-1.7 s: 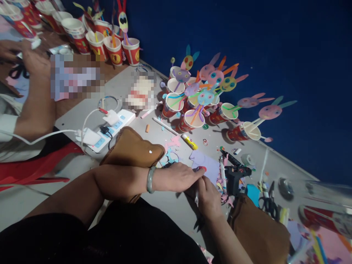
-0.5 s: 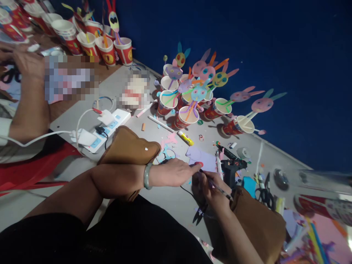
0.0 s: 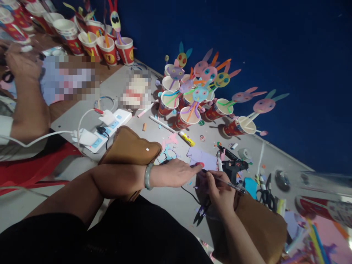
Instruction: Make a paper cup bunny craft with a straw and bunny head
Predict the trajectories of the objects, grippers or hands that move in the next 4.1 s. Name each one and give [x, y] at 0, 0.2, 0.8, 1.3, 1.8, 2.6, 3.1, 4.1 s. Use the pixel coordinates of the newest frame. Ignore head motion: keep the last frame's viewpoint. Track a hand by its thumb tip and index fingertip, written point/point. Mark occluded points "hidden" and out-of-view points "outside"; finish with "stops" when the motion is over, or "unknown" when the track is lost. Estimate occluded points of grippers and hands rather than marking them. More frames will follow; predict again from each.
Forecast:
white pen with black tip: [227, 183] [228, 181] [232, 178] [222, 159] [214, 158] [211, 164] [271, 201] [210, 208]
small red bottle cap: [201, 165] [201, 165] [200, 164] [201, 165] hidden hidden [285, 192] [192, 193]
lavender paper sheet: [203, 159] [203, 159] [203, 159] [203, 159] [203, 159] [203, 159] [203, 159] [207, 166]
left hand: [186, 174]/[201, 165] [186, 175]/[201, 165] [186, 175]/[202, 165] [185, 175]/[201, 165] [182, 173]/[199, 168] [186, 170]/[197, 167] [190, 169]/[194, 166] [185, 164]/[185, 161]
right hand: [207, 173]/[207, 173] [209, 171]/[209, 173] [213, 167]/[213, 171] [207, 156]/[208, 162] [203, 156]/[204, 161] [202, 174]/[197, 161] [270, 188]/[276, 183] [212, 199]/[214, 194]

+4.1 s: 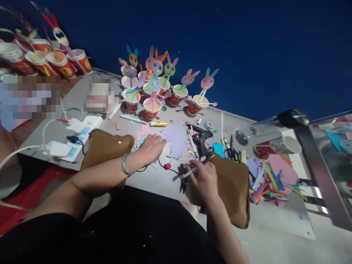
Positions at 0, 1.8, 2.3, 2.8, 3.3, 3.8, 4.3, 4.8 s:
white pen with black tip: [188, 174] hidden [211, 157] [192, 162] [176, 165] [185, 166] [188, 156] [178, 153]
small red bottle cap: [167, 166] [167, 166] [167, 166] [167, 166] [172, 161] [177, 156] [182, 150] [170, 147]
bright blue paper piece: [218, 149] hidden [192, 145] [174, 147] [173, 146] [172, 158] [173, 160] [168, 150]
lavender paper sheet: [175, 141] [174, 130] stops
left hand: [161, 147]/[162, 145] [173, 163]/[173, 156] [177, 155]/[176, 137] [174, 141]/[164, 146] [166, 145]/[171, 143] [166, 153]/[168, 154] [168, 153]/[170, 154] [167, 163]/[165, 166]

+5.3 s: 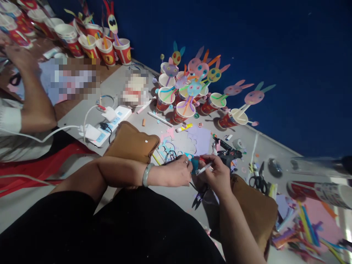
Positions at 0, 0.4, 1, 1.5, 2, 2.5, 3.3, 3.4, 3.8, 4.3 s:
white pen with black tip: [205, 169] [205, 172] [212, 187] [217, 189] [219, 191] [211, 178] [196, 169] [196, 168] [197, 167] [198, 165]
small red bottle cap: [201, 161] [201, 166] [202, 173] [203, 174] [208, 175] [205, 164] [187, 160] stops
bright blue paper piece: [194, 161] [195, 163] [197, 167] [193, 158] [193, 161] [193, 162] [188, 161] [188, 161] [188, 158] [189, 157]
left hand: [188, 180]/[184, 174] [192, 185]/[188, 171] [201, 177]/[192, 167] [205, 179]/[197, 170] [199, 182]/[192, 177] [184, 172]/[185, 172] [181, 173]/[183, 176] [181, 173]/[183, 176] [185, 172]/[187, 174] [186, 171]/[189, 167]
right hand: [200, 161]/[202, 158] [202, 167]/[201, 163] [205, 174]/[203, 172] [204, 176]/[207, 173] [209, 179]/[209, 173] [206, 169]/[206, 164] [190, 162]/[189, 159] stops

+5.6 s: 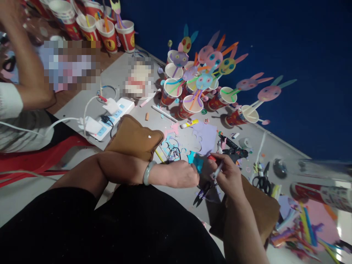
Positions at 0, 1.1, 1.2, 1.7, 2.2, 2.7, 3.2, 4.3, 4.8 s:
white pen with black tip: [218, 170] [201, 165] [201, 165] [201, 166] [203, 162] [225, 165] [214, 148] [206, 148] [218, 168]
small red bottle cap: [212, 158] [192, 158] [192, 158] [192, 158] hidden hidden hidden hidden hidden
left hand: [188, 172]/[188, 174] [187, 173]/[186, 177] [187, 173]/[186, 176] [187, 172]/[188, 174] [192, 170]/[195, 166] [190, 173]/[192, 169] [190, 175]/[190, 172] [188, 172]/[187, 172] [185, 169]/[186, 169]
right hand: [208, 161]/[209, 156] [192, 162]/[191, 156] [192, 161]/[191, 157] [192, 161]/[192, 158] [194, 161]/[192, 158] [214, 157]/[210, 147] [200, 151]/[201, 153] [198, 149]/[199, 153] [203, 160]/[203, 164]

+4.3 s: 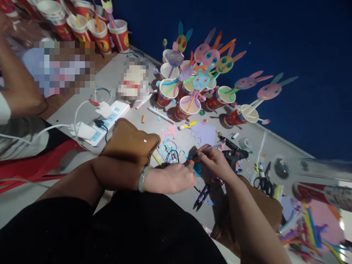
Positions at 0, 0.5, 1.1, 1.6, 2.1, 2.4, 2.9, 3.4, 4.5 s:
white pen with black tip: [205, 150] [217, 171] [207, 187] [203, 189] [198, 190] [197, 189] [213, 185] [215, 180] [231, 190]
small red bottle cap: hidden hidden hidden hidden hidden hidden hidden [203, 162] [223, 166]
left hand: [186, 176]/[186, 175] [183, 173]/[185, 172] [182, 169]/[183, 170] [182, 168]/[185, 169] [184, 169]/[187, 170] [184, 169]/[186, 170] [190, 163]/[186, 164] [188, 155]/[187, 156] [185, 160]/[182, 162]
right hand: [197, 152]/[198, 156] [201, 163]/[202, 167] [195, 172]/[194, 173] [192, 175]/[191, 174] [190, 175]/[187, 176] [189, 174]/[188, 175] [204, 170]/[201, 163] [200, 165]/[202, 160] [220, 169]/[226, 163]

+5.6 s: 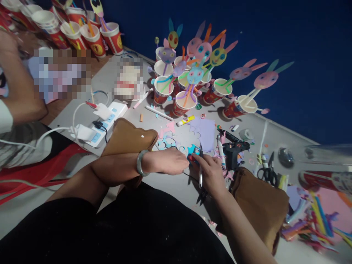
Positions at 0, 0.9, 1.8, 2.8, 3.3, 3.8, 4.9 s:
white pen with black tip: [201, 172] [201, 172] [203, 169] [210, 169] [219, 165] [210, 141] [217, 157]
left hand: [182, 166]/[179, 167] [188, 164]/[188, 163] [187, 165]/[187, 164] [186, 166]/[184, 168] [187, 167]/[186, 170] [186, 166]/[192, 160] [186, 166]/[186, 167]
right hand: [194, 160]/[191, 154] [195, 162]/[191, 154] [195, 160]/[194, 156] [202, 161]/[196, 153] [201, 150]/[197, 142] [199, 143]/[202, 151] [205, 152]/[203, 151]

